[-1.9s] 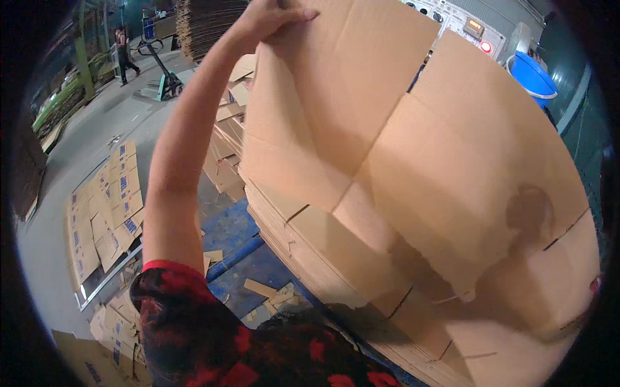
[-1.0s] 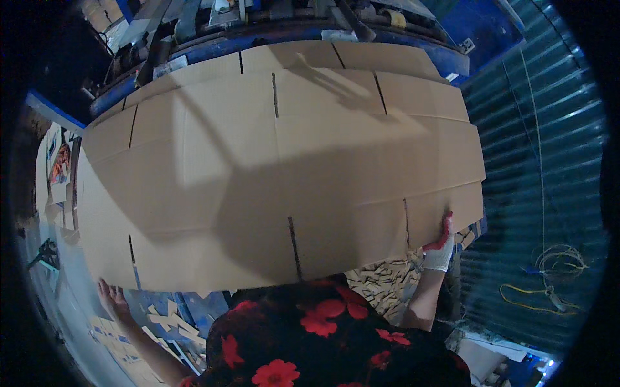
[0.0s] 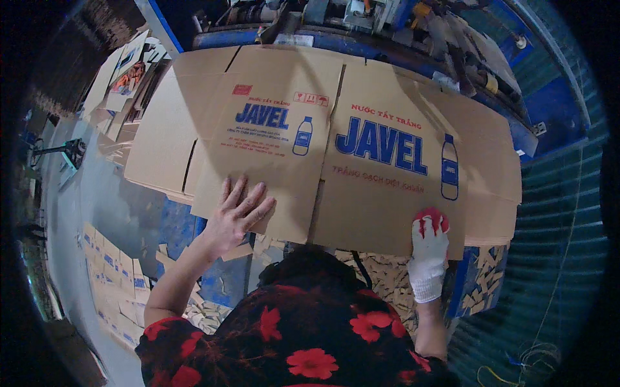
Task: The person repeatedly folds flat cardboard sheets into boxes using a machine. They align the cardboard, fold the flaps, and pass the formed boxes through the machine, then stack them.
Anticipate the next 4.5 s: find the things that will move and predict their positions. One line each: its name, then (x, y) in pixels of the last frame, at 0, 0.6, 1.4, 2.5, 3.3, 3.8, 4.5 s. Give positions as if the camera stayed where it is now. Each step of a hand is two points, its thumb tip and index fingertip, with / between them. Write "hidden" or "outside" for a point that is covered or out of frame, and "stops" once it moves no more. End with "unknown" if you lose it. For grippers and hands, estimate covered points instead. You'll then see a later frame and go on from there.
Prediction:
JAVEL printed cardboard box blank: (331, 150) (330, 153) (357, 56) hidden hidden hidden hidden
JAVEL printed cardboard box blank: (170, 131) (170, 131) (170, 131) (345, 150) (325, 140) (352, 114) (356, 26)
left hand: (250, 224)/(271, 198) (253, 222)/(271, 197) (314, 89)/(327, 69) (134, 169)/(118, 166) (247, 211)/(264, 189) (263, 173)/(275, 146) (310, 53)/(316, 34)
right hand: (419, 251)/(419, 220) (415, 249)/(418, 221) (442, 114)/(434, 97) (481, 253)/(484, 247) (409, 230)/(409, 226) (425, 197)/(422, 189) (438, 91)/(430, 72)

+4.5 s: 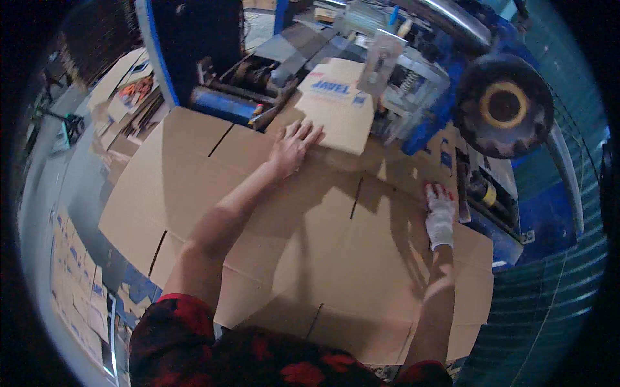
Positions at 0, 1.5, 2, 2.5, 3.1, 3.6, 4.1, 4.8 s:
JAVEL printed cardboard box blank: (300, 237) (313, 262) (314, 252) (322, 246) (364, 167) hidden hidden hidden
JAVEL printed cardboard box blank: hidden (154, 210) (154, 210) (154, 210) (154, 210) (222, 280) (211, 312) (272, 346)
left hand: (305, 151)/(317, 130) (169, 264)/(175, 245) (229, 298)/(252, 284) (239, 304)/(253, 280) (304, 191)/(321, 168) (123, 217)/(107, 212) (112, 230)/(99, 215) (166, 317)/(165, 296)
right hand: (432, 211)/(430, 189) (390, 362)/(394, 355) (392, 347)/(394, 341) (395, 341)/(400, 331) (440, 257)/(440, 237) (438, 329)/(462, 326) (439, 373)/(448, 361) outside/(365, 384)

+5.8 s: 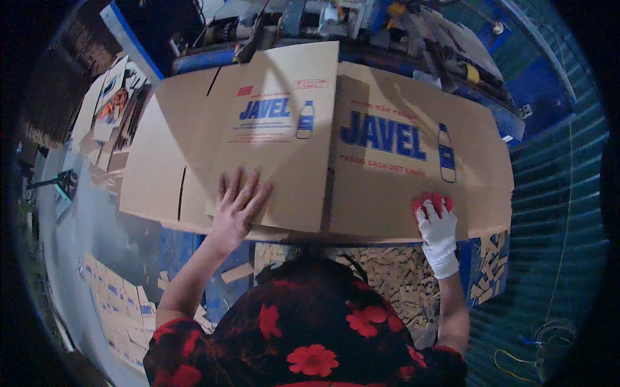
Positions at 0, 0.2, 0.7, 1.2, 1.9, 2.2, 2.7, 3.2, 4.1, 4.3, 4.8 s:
JAVEL printed cardboard box blank: (331, 150) (335, 105) (330, 27) hidden hidden hidden hidden hidden hidden hidden hidden
JAVEL printed cardboard box blank: (165, 155) (165, 155) (165, 155) (334, 152) (357, 165) (329, 145) (326, 149) (339, 151) (337, 149) (324, 148) (321, 151)
left hand: (252, 207)/(270, 180) (251, 158)/(265, 132) (285, 63)/(292, 44) (131, 176)/(124, 169) (105, 176)/(103, 175) (169, 188)/(161, 176) (240, 218)/(259, 194) (240, 196)/(239, 160) (240, 138)/(215, 118) (245, 141)/(217, 118) (247, 138)/(218, 115)
right hand: (422, 220)/(420, 205) (423, 179)/(415, 158) (410, 78)/(400, 61) (464, 178)/(488, 164) (491, 238)/(504, 231) (451, 237)/(464, 220) (416, 222)/(413, 212) (428, 230)/(422, 207) (459, 143)/(463, 145) (454, 145)/(458, 140) (439, 136)/(445, 120)

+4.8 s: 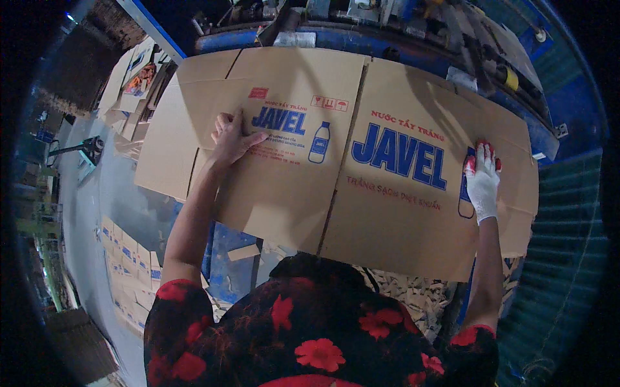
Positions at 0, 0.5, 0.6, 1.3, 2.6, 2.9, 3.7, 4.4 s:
JAVEL printed cardboard box blank: (344, 160) (345, 162) (347, 156) (376, 70) hidden hidden hidden hidden
JAVEL printed cardboard box blank: (174, 131) (174, 131) (174, 131) (174, 131) (376, 174) (383, 177) (339, 176) (301, 214)
left hand: (266, 139)/(238, 110) (261, 231)/(255, 174) (257, 231)/(257, 189) (286, 121)/(293, 92) (144, 162)/(139, 154) (122, 172)/(120, 162) (225, 210)/(219, 182) (169, 203)/(177, 190)
right hand: (472, 161)/(482, 145) (424, 260)/(432, 223) (422, 272)/(424, 241) (445, 165)/(441, 143) (478, 276)/(488, 272) (474, 282)/(488, 271) (453, 275)/(454, 256) (532, 329)/(534, 318)

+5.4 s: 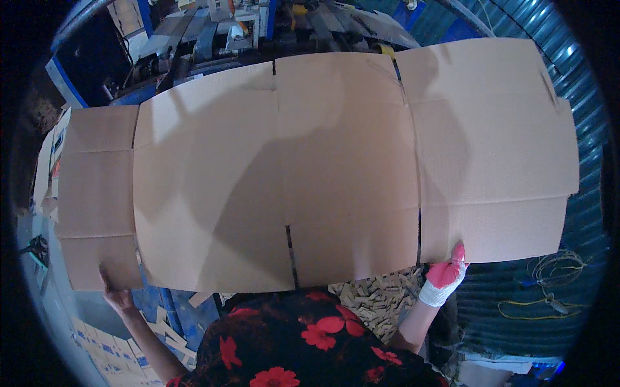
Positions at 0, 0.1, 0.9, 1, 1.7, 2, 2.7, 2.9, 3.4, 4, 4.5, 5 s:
JAVEL printed cardboard box blank: (300, 174) (300, 173) (255, 179) (256, 177) (258, 174) (249, 176) (253, 174) (252, 175) (252, 177) (253, 180) (247, 180) (247, 181)
left hand: (100, 273)/(101, 260) (101, 274)/(103, 263) (206, 261)/(210, 233) (207, 263)/(209, 235) (198, 234)/(199, 208) (188, 181)/(164, 175) (274, 184)/(274, 169) (271, 187)/(273, 173) (263, 191)/(259, 171) (234, 280)/(230, 235) (272, 213)/(272, 191) (264, 199)/(264, 185)
right hand: (458, 250)/(465, 238) (458, 249)/(463, 237) (380, 230)/(375, 220) (382, 231)/(376, 221) (352, 156)/(355, 135) (260, 168)/(256, 147) (286, 143)/(279, 130) (286, 145)/(276, 132) (282, 147)/(273, 136) (352, 262)/(348, 219) (353, 231)/(350, 200) (355, 215)/(354, 181)

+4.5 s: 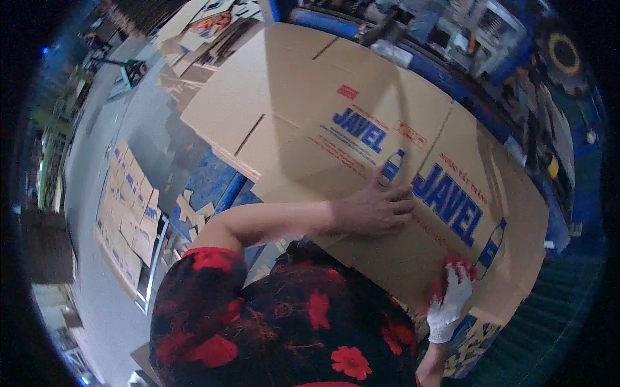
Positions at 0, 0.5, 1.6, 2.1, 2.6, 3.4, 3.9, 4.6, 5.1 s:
JAVEL printed cardboard box blank: (392, 184) (391, 183) (404, 188) (438, 167) (436, 146) hidden hidden hidden hidden
JAVEL printed cardboard box blank: (252, 97) (252, 97) (252, 97) (252, 97) (252, 97) (252, 97) (379, 182) (384, 163) (394, 174)
left hand: (392, 231)/(407, 214) (395, 213)/(403, 202) (302, 242)/(337, 212) (316, 162)/(337, 139) (331, 152)/(348, 128) (279, 69)/(262, 52) (203, 121)/(194, 120) (199, 126)/(201, 110) (283, 160)/(285, 116)
right hand: (425, 293)/(445, 269) (437, 283)/(461, 259) (414, 318)/(434, 288) (446, 270)/(460, 247) (450, 259)/(460, 238) (509, 214)/(531, 210) (476, 328)/(475, 319) (462, 298)/(476, 288) (447, 279)/(457, 264)

